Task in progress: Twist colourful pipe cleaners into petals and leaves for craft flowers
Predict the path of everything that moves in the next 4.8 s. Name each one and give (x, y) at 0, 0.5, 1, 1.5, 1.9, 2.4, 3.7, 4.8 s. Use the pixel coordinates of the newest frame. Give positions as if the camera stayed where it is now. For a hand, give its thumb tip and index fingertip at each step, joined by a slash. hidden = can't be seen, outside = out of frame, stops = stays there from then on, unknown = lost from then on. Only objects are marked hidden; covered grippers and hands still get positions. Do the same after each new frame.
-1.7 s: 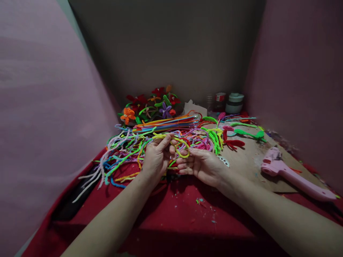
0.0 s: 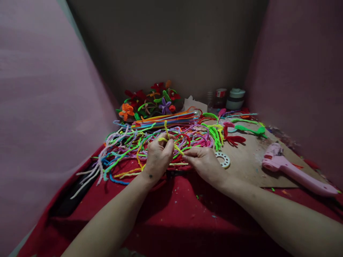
yellow pipe cleaner: (178, 149) (182, 147) (177, 148) (177, 149) (181, 147) (180, 150) (184, 153) (185, 153)
left hand: (175, 141)/(175, 141) (182, 142)/(181, 145) (178, 137)/(171, 142) (178, 137)/(172, 142) (186, 145)/(180, 150) (181, 141)/(176, 145) (186, 145)/(178, 152) (182, 152)/(183, 153)
right hand: (183, 158)/(181, 162) (183, 154)/(186, 158) (180, 160)/(183, 163) (178, 159)/(185, 162) (182, 155)/(183, 160) (182, 156)/(183, 159) (183, 156)/(186, 159) (188, 157)/(191, 159)

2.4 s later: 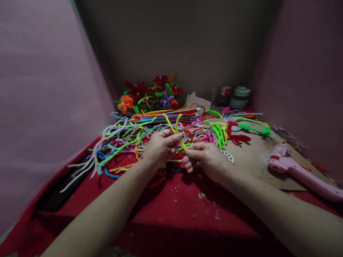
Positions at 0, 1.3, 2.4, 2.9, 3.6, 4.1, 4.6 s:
yellow pipe cleaner: (183, 145) (187, 149) (188, 149) (183, 153) (186, 140) (184, 143) (186, 148)
left hand: (184, 136)/(178, 140) (189, 141)/(180, 148) (185, 147)/(186, 149) (184, 154)/(176, 160) (188, 148)/(184, 153) (185, 143)/(180, 149) (185, 154)/(180, 159)
right hand: (185, 152)/(185, 155) (186, 152)/(188, 156) (191, 153)/(194, 156) (191, 157)/(191, 163) (190, 151)/(194, 160) (186, 149)/(191, 158) (189, 148)/(181, 146)

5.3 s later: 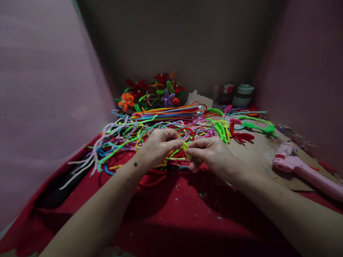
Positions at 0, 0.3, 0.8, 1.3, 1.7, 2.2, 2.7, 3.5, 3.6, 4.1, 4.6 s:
yellow pipe cleaner: (185, 148) (186, 145) (185, 147) (193, 150) (189, 143) (189, 139) (187, 139) (194, 130) (194, 131) (195, 134) (193, 139)
left hand: (184, 143)/(181, 148) (188, 148)/(185, 151) (187, 151)/(185, 153) (190, 146)/(189, 149) (177, 131)/(175, 135) (183, 143)/(179, 147) (188, 148)/(185, 153) (187, 151)/(179, 152) (187, 146)/(179, 149) (190, 146)/(187, 146) (192, 143)/(185, 144)
right hand: (185, 152)/(186, 157) (186, 149)/(190, 156) (185, 152)/(188, 155) (189, 149)/(192, 148) (189, 149)/(193, 145) (189, 146)/(194, 145) (190, 145)/(195, 148) (196, 137)/(203, 143) (196, 138)/(203, 143) (195, 141)/(201, 146) (195, 149)/(199, 148)

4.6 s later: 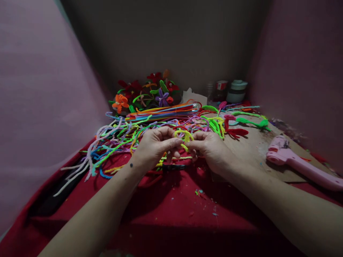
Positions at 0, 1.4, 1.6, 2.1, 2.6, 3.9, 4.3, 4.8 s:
left hand: (184, 141)/(178, 143) (188, 148)/(183, 143) (192, 155)/(190, 144) (192, 150)/(189, 146) (192, 152)/(189, 150) (186, 145)/(182, 148) (188, 145)/(185, 143) (189, 150)/(186, 149)
right hand: (188, 147)/(192, 147) (183, 141)/(185, 148) (185, 139)/(190, 147) (186, 137)/(186, 139) (186, 137)/(190, 141) (187, 138)/(191, 141) (184, 141)/(189, 143) (186, 136)/(190, 139)

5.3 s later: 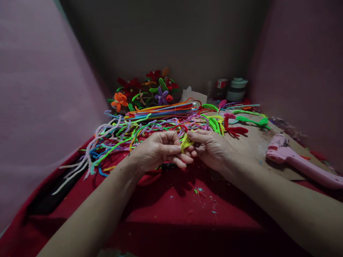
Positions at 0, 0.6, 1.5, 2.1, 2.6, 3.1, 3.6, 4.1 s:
left hand: (183, 150)/(178, 148) (186, 148)/(183, 147) (189, 154)/(182, 159) (186, 148)/(185, 154) (187, 144)/(183, 151) (185, 151)/(181, 156) (185, 147)/(183, 152) (187, 148)/(183, 152)

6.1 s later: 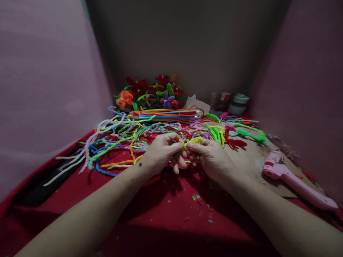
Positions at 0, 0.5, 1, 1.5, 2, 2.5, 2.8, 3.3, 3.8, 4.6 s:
yellow pipe cleaner: (192, 142) (193, 142) (185, 145) (186, 149) (187, 161) (187, 159) (187, 154) (192, 139) (191, 140) (189, 142)
left hand: (188, 146)/(184, 148) (185, 150)/(185, 153) (184, 138)/(185, 142) (188, 144)/(186, 146) (187, 151)/(184, 155) (187, 146)/(183, 153) (186, 143)/(184, 149) (192, 146)/(189, 147) (190, 145)/(187, 149) (187, 151)/(183, 154)
right hand: (189, 144)/(189, 151) (189, 144)/(193, 153) (183, 152)/(184, 159) (182, 157)/(186, 164) (181, 158)/(186, 168) (182, 156)/(188, 164) (181, 154)/(186, 162) (190, 141)/(194, 146) (189, 142)/(191, 145) (190, 142)/(192, 146)

